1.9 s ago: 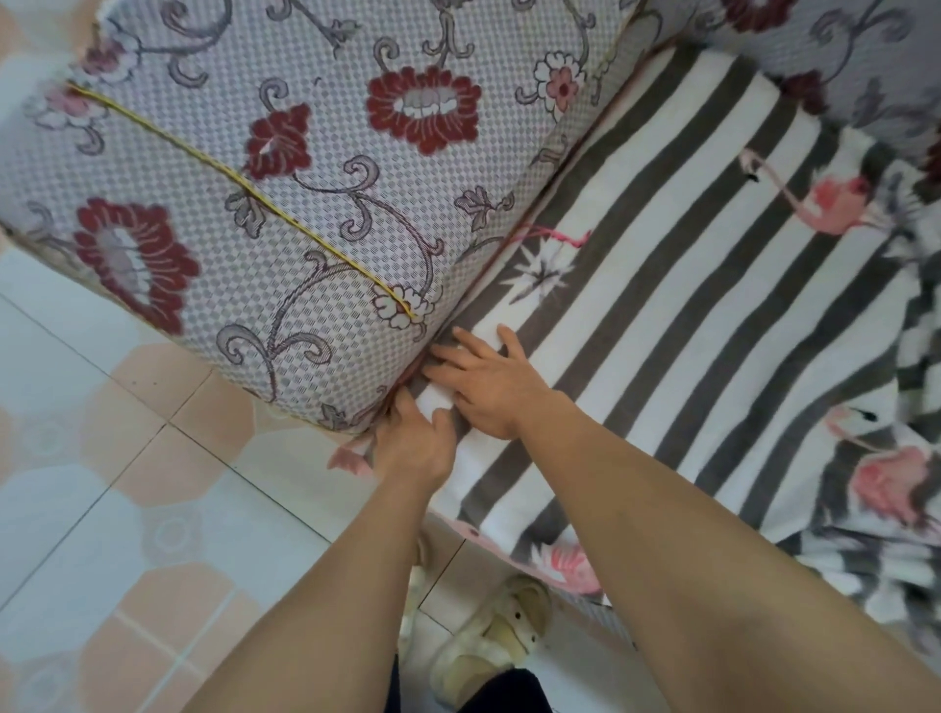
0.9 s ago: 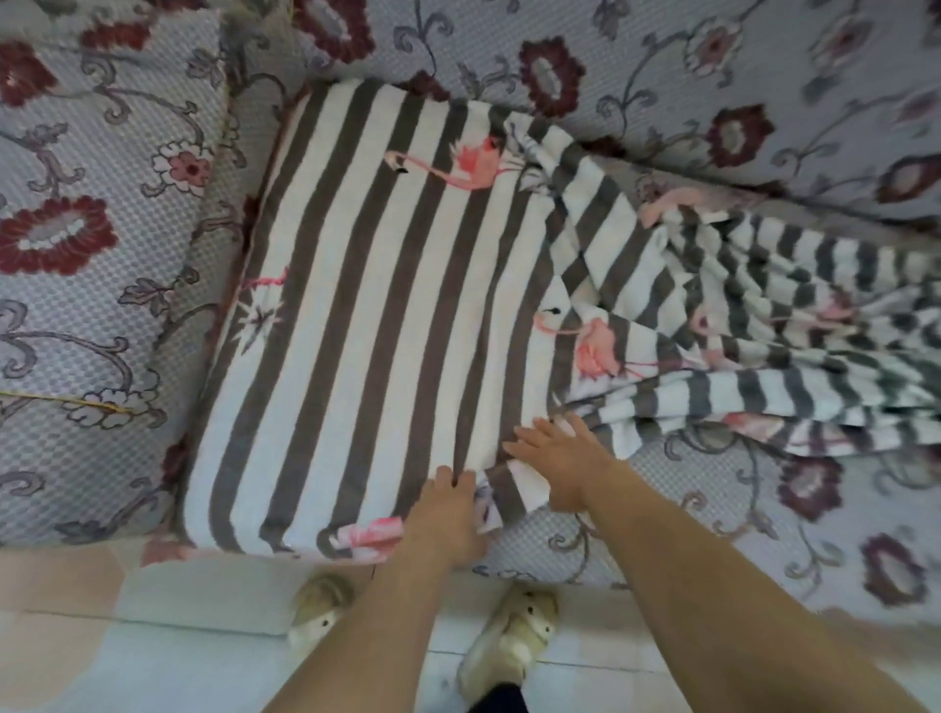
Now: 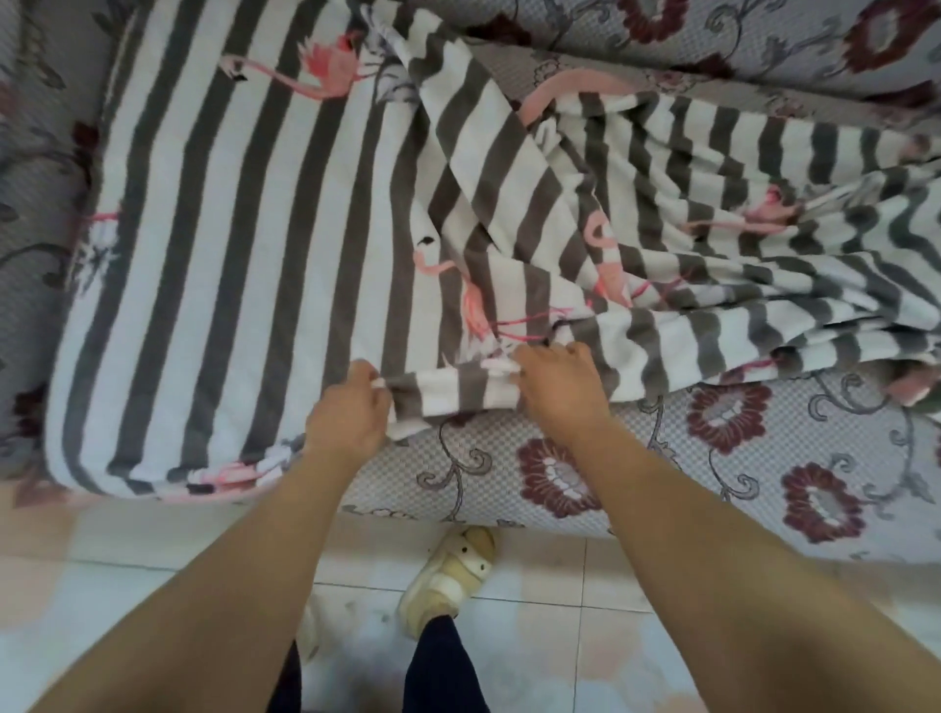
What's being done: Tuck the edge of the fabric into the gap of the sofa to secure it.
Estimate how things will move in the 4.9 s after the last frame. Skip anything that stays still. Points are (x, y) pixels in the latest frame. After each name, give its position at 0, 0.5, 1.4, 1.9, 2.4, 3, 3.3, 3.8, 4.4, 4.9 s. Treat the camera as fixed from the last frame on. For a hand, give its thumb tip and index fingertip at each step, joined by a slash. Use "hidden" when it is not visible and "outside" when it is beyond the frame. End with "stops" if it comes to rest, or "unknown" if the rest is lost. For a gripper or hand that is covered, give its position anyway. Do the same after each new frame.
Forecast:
striped flamingo blanket: (485, 250) (469, 241) (489, 287) (558, 251) (698, 264) (716, 268) (691, 278) (766, 270) (722, 274) (794, 257)
left hand: (381, 388)/(375, 379) (364, 397)/(364, 382) (428, 540)/(444, 521) (554, 367)/(575, 370) (785, 374)/(763, 335) (789, 308)/(784, 307) (674, 225)/(668, 173) (874, 144)/(882, 129) (712, 174)/(718, 130) (862, 132)/(870, 100)
right hand: (528, 376)/(520, 357) (483, 367)/(459, 339) (527, 467)/(516, 477) (715, 411)/(701, 430) (884, 296)/(857, 255) (876, 257)/(867, 255) (802, 156)/(821, 90) (917, 180)/(904, 177) (818, 187)/(799, 169) outside

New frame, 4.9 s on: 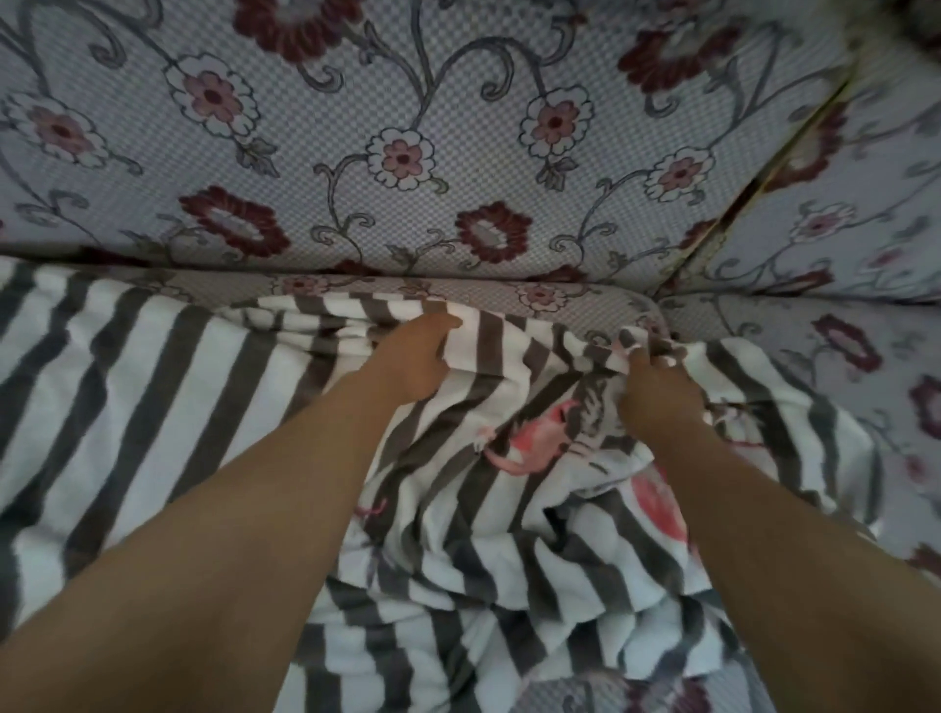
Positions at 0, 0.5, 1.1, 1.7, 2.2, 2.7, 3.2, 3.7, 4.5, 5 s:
striped flamingo blanket: (412, 492) (252, 484) (139, 514) (185, 467) (218, 430) (200, 413) (113, 401) (55, 391) (65, 382) (241, 400)
left hand: (442, 355)/(456, 316) (152, 330)/(179, 278) (39, 314)/(65, 299) (49, 280)/(70, 253) (89, 267)/(94, 254) (136, 268)/(124, 249) outside outside (18, 274)/(26, 253) (217, 286)/(230, 257)
right hand: (631, 392)/(643, 347) (357, 351)/(336, 314) (315, 363)/(312, 383) (333, 297)/(347, 282) (349, 287)/(358, 283) (340, 274)/(351, 245) (173, 285)/(190, 268) (33, 282)/(57, 258) (52, 291)/(75, 264) (309, 291)/(329, 268)

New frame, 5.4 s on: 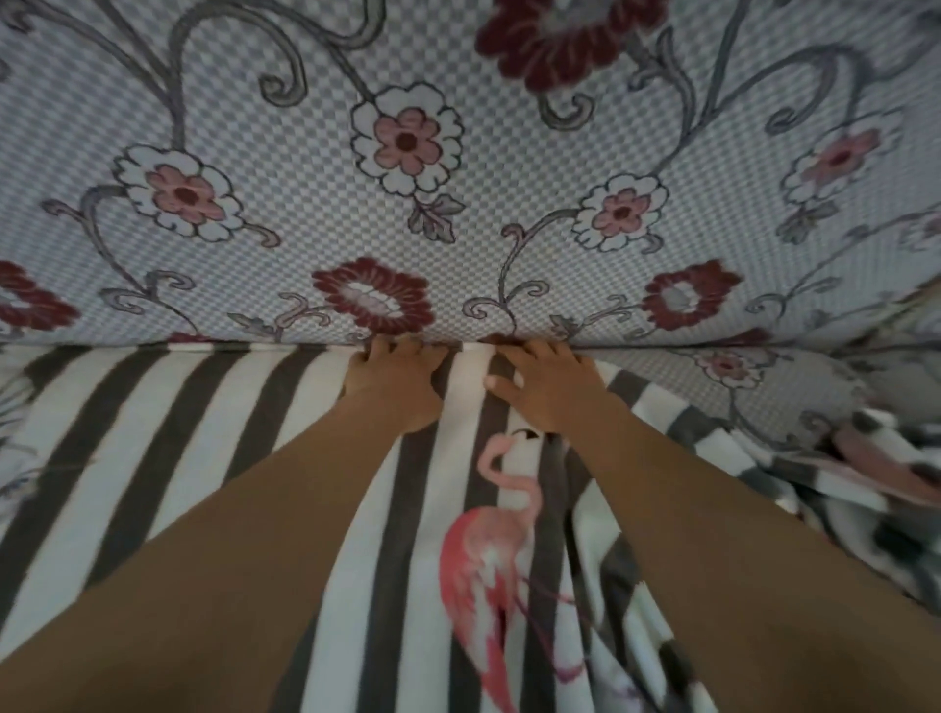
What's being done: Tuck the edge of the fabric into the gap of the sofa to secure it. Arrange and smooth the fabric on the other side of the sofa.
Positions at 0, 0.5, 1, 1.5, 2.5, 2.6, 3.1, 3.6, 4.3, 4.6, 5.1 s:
striped flamingo blanket: (434, 544) (484, 599) outside outside outside outside outside outside outside (899, 688) outside
left hand: (427, 391)/(443, 336) (411, 493)/(433, 432) outside outside outside unknown
right hand: (490, 375)/(503, 341) (547, 476)/(529, 421) outside outside outside outside outside outside outside outside outside

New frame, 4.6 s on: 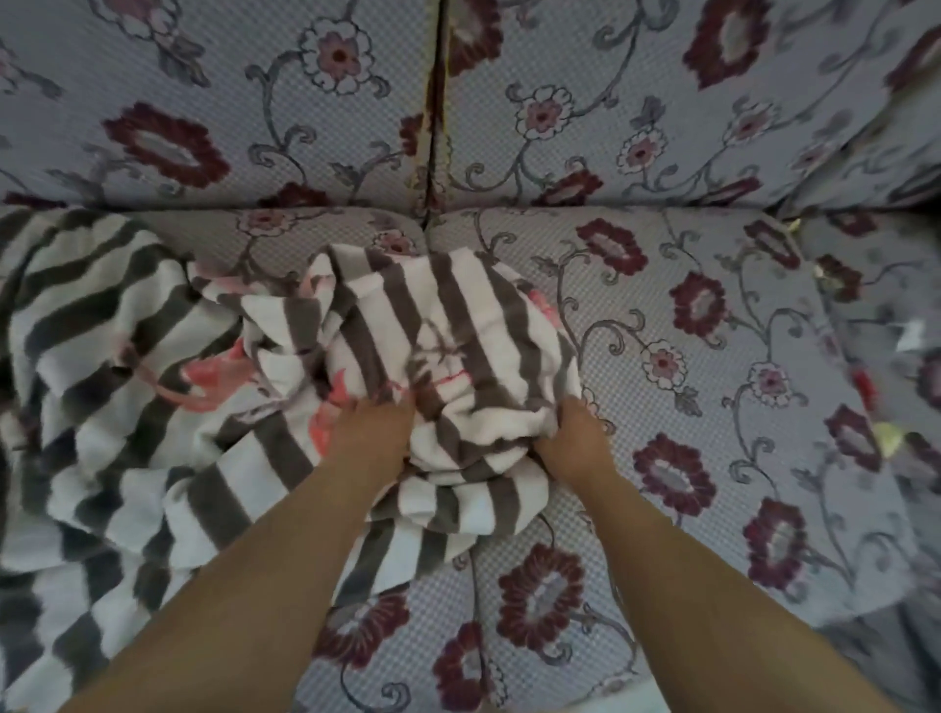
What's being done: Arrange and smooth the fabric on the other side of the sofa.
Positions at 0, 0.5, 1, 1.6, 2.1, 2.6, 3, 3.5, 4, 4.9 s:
striped flamingo blanket: (235, 426) (327, 388) (331, 422) (456, 461) (565, 422) (538, 460) (560, 461) (561, 452) (488, 431) (509, 401)
left hand: (403, 450)/(409, 389) (344, 251)/(328, 190) (393, 360)/(390, 362) (522, 361)/(511, 347) (710, 271)/(718, 267) (655, 437)/(699, 448) (641, 399)/(644, 360) (757, 249)/(738, 244) outside (755, 165)/(780, 184)
right hand: (537, 431)/(557, 402) (516, 327)/(520, 298) (502, 325)/(486, 326) (655, 421)/(634, 410) (896, 467)/(893, 478) (731, 469)/(723, 461) (657, 513)/(677, 499) (898, 459)/(850, 447) outside (589, 435)/(598, 386)

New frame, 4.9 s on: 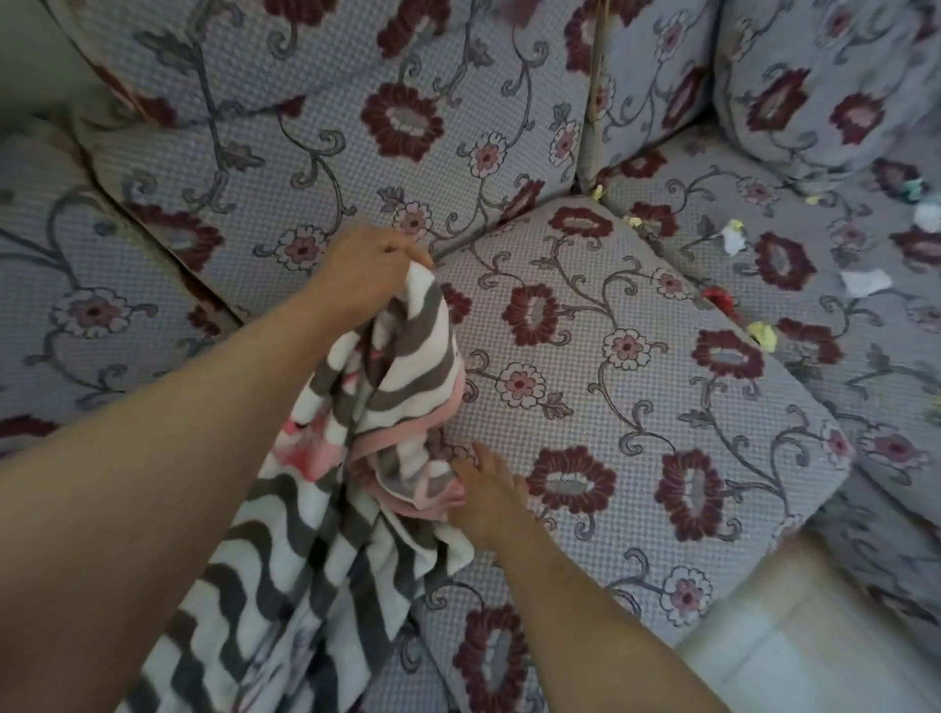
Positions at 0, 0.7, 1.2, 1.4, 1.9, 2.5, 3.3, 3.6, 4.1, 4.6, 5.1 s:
striped flamingo blanket: (316, 544) (480, 533) (497, 543) (457, 551) (421, 578) (416, 603) (431, 655) (476, 594) (523, 511) (510, 397) (483, 341)
left hand: (397, 266)/(434, 263) (481, 229)/(473, 217) (495, 377)/(494, 348) (404, 393)/(392, 345) (437, 500)/(457, 467) (417, 527)/(408, 505) (392, 269)/(374, 184) (456, 387)/(450, 357) (445, 347)/(446, 348) (420, 222)/(418, 220) (412, 239)/(398, 225)
right hand: (451, 504)/(448, 451) (798, 445)/(805, 454) (628, 405)/(630, 395) (549, 374)/(558, 340) (512, 435)/(517, 444) (495, 456)/(505, 455) (603, 349)/(617, 366) (688, 337)/(704, 361) (687, 260)/(675, 240) (686, 156)/(700, 170) (558, 161)/(555, 158)

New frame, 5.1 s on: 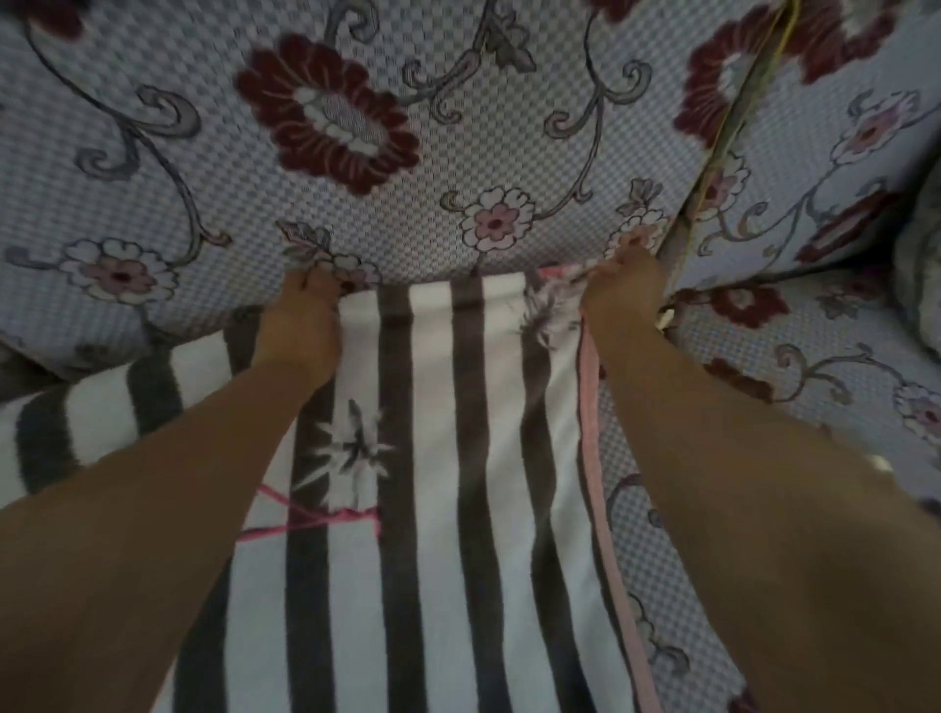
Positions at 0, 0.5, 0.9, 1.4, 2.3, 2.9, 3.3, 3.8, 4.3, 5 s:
striped flamingo blanket: (375, 515) (380, 517) (391, 550) (349, 573) (10, 666) outside outside outside outside outside
left hand: (328, 311)/(321, 281) (385, 364)/(375, 332) (448, 433)/(444, 379) (402, 455)/(405, 399) outside outside outside outside outside outside
right hand: (609, 266)/(606, 259) (529, 322)/(540, 310) (554, 379)/(592, 380) (627, 403)/(646, 381) (132, 419)/(130, 418) outside/(24, 414) outside/(0, 353) outside outside outside

